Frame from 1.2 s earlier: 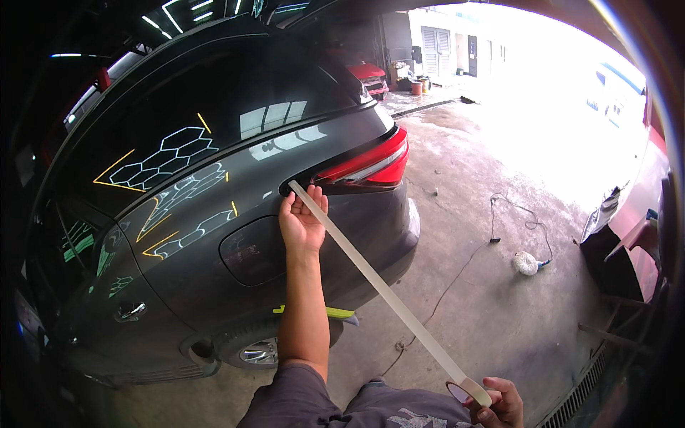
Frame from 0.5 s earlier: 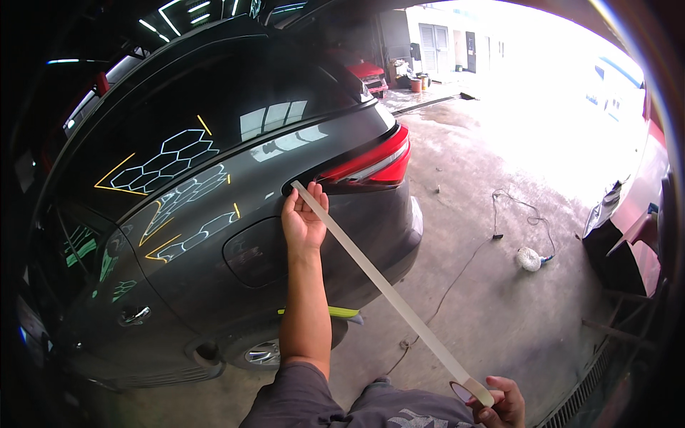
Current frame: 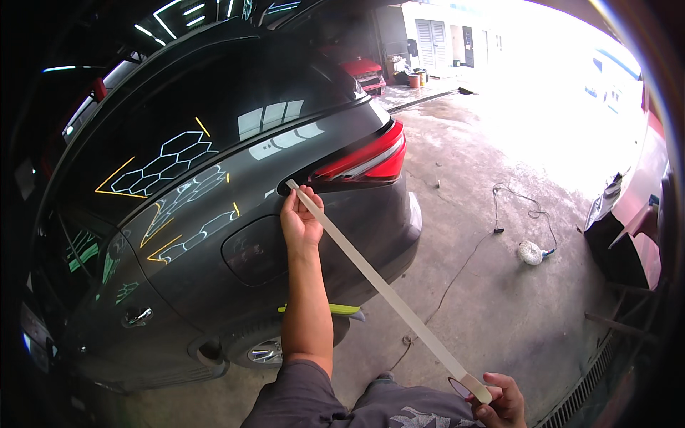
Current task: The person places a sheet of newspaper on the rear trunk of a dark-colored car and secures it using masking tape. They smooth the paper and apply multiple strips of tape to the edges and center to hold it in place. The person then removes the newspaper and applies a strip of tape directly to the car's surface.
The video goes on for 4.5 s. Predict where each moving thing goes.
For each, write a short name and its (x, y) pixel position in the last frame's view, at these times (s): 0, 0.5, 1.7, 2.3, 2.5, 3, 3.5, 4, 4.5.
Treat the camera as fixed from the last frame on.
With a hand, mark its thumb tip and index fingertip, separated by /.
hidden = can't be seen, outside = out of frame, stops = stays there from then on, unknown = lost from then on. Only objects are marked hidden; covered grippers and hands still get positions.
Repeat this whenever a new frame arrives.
roll of masking tape: (471, 389) (472, 392) (471, 392) (472, 393) (471, 393) (471, 393) (473, 392) (477, 388) (511, 375)
right hand: (478, 411)/(484, 373) (475, 410)/(480, 377) (472, 410)/(477, 376) (472, 411)/(476, 378) (472, 411)/(476, 378) (471, 411)/(476, 377) (474, 409)/(478, 376) (478, 404)/(481, 372) (507, 390)/(512, 360)

